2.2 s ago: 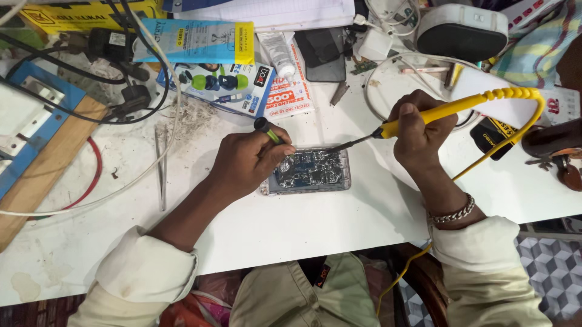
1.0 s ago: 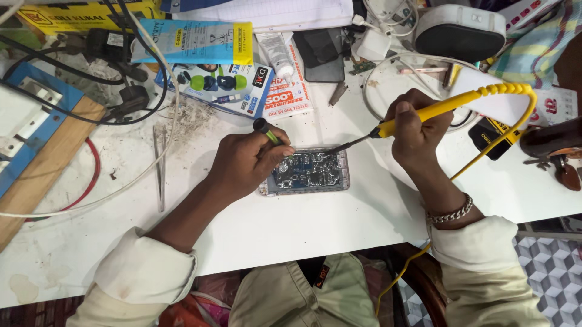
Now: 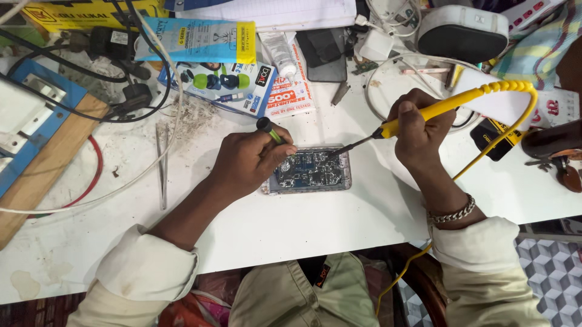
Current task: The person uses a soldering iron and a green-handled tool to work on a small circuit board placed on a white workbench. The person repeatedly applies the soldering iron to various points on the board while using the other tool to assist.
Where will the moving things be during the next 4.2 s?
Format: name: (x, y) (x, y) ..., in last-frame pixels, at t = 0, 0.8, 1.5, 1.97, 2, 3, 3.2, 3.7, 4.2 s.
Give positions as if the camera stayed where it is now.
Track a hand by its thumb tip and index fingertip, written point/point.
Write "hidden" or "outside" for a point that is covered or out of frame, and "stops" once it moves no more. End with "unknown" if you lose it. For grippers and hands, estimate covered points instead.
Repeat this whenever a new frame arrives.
left hand: (294, 150)/(288, 145) (294, 152)/(287, 146) (292, 150)/(288, 145) (289, 149)/(287, 145) (289, 149)/(287, 145) (288, 146)/(278, 148) (288, 149)/(281, 150) (290, 150)/(280, 150) (293, 153)/(278, 155)

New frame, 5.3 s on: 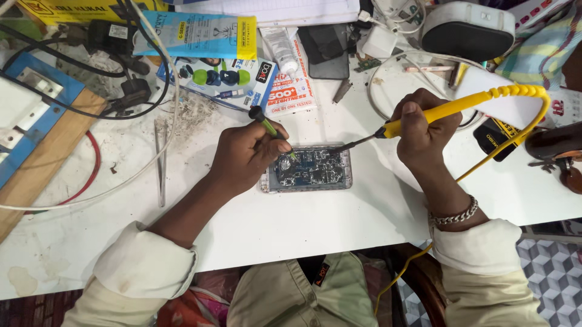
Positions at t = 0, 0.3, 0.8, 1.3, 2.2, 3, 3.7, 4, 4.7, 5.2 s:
yellow soldering iron: (438, 112) (438, 113) (437, 113) (437, 113) (438, 114) (444, 117) (439, 116) (438, 120) (438, 124) (437, 126)

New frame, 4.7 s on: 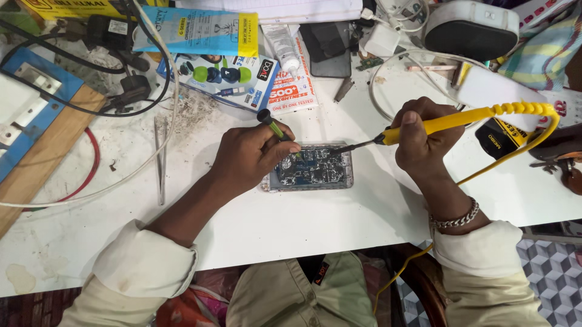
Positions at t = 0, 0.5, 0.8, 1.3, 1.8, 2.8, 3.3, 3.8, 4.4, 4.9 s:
yellow soldering iron: (442, 124) (441, 125) (441, 124) (440, 123) (440, 123) (444, 110) (445, 109) (444, 106) (443, 111) (443, 114)
right hand: (408, 109)/(403, 131) (407, 111)/(403, 132) (405, 111)/(401, 131) (404, 110)/(402, 132) (405, 109)/(402, 132) (419, 97)/(413, 121) (419, 97)/(413, 121) (418, 96)/(413, 121) (416, 98)/(412, 123) (414, 102)/(414, 127)

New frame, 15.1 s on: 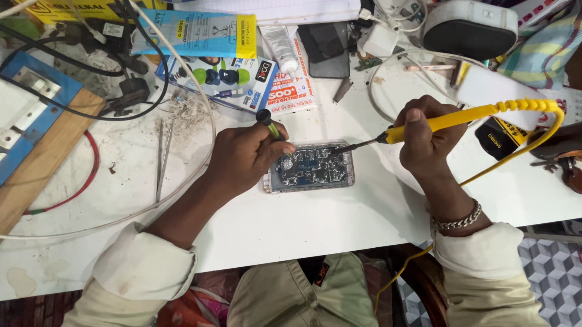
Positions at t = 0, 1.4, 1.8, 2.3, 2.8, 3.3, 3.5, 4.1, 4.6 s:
right hand: (414, 108)/(409, 132) (419, 106)/(414, 128) (419, 106)/(413, 128) (416, 108)/(413, 133) (413, 106)/(412, 131) (416, 103)/(410, 124) (425, 102)/(418, 123) (420, 101)/(417, 126) (419, 103)/(415, 128)

